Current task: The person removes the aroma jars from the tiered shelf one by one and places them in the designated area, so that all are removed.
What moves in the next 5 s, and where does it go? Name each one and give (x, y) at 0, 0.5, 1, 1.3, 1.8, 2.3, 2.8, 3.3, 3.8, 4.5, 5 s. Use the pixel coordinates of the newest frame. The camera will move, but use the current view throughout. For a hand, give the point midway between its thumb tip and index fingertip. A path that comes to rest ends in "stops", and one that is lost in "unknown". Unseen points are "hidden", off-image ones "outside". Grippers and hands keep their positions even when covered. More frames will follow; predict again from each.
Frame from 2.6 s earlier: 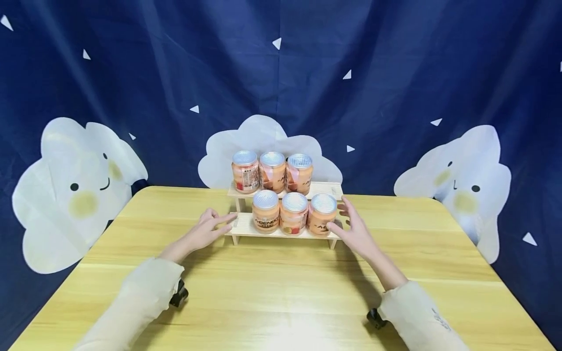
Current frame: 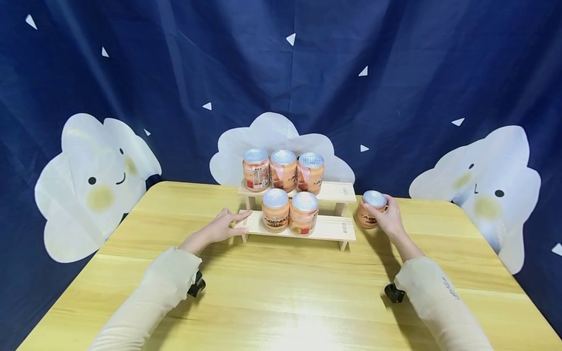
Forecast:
orange aroma jar with silver lid: (304, 214) (304, 214) (304, 214) (304, 214) (304, 213) (306, 214) (329, 215) (369, 220) (403, 221) (400, 217) (396, 215)
right hand: (374, 201) (381, 195) (340, 202) (318, 207) (303, 204) (305, 205) (331, 207) (373, 211) (408, 212) (406, 208) (403, 206)

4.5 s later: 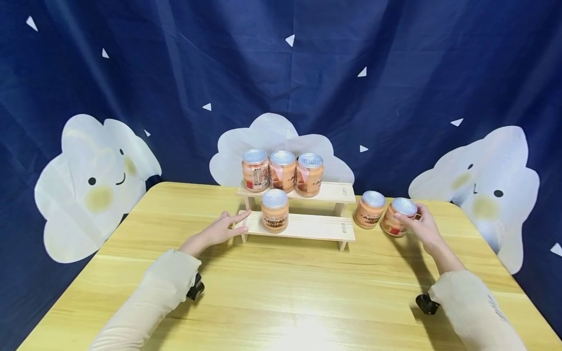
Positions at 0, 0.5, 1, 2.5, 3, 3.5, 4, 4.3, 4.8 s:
orange aroma jar with silver lid: (275, 210) (275, 210) (275, 210) (275, 210) (280, 212) (317, 217) (366, 221) (401, 223) (427, 227)
right hand: (405, 209) (402, 206) (395, 188) (273, 200) (277, 203) (315, 208) (369, 212) (404, 212) (431, 217)

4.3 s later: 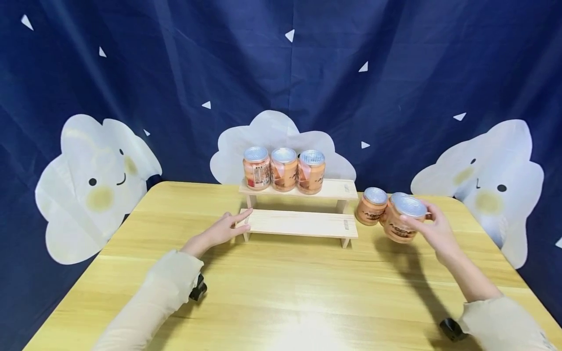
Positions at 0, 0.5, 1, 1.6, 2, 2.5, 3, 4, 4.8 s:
orange aroma jar with silver lid: (405, 219) (430, 223) (424, 217) stops
orange aroma jar with silver lid: (311, 172) (311, 172) (311, 172) (311, 172) (311, 172) (311, 172) (311, 171) (342, 182) (384, 208)
right hand: (407, 209) (434, 213) (430, 209) (426, 189) (377, 182) (336, 172) (311, 161) (344, 173) (386, 201)

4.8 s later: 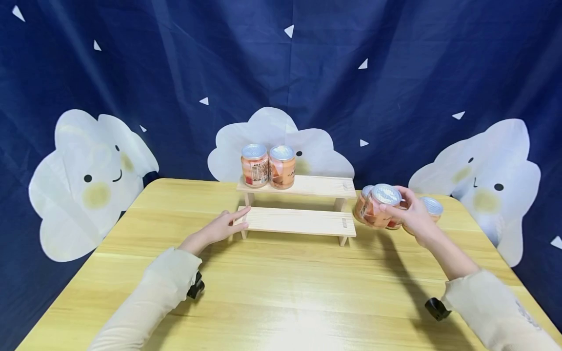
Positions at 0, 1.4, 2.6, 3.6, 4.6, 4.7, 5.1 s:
orange aroma jar with silver lid: (382, 207) (371, 224) stops
orange aroma jar with silver lid: (282, 167) (282, 167) (282, 167) (283, 169) (347, 180) (354, 181) (401, 193)
right hand: (384, 199) (385, 207) (303, 169) (281, 157) (349, 170) (358, 171) (407, 183)

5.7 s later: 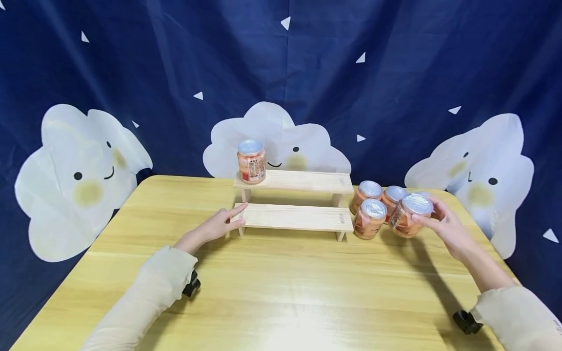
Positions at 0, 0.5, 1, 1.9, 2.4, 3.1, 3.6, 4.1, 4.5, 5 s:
orange aroma jar with silver lid: (411, 215) (400, 225) stops
orange aroma jar with silver lid: (252, 161) (252, 161) (252, 161) (252, 161) (252, 161) (251, 161) (272, 165) (328, 164) (378, 175) (441, 195)
right hand: (417, 207) (404, 219) (417, 202) (319, 173) (285, 160) (247, 150) (270, 153) (331, 155) (385, 166) (448, 188)

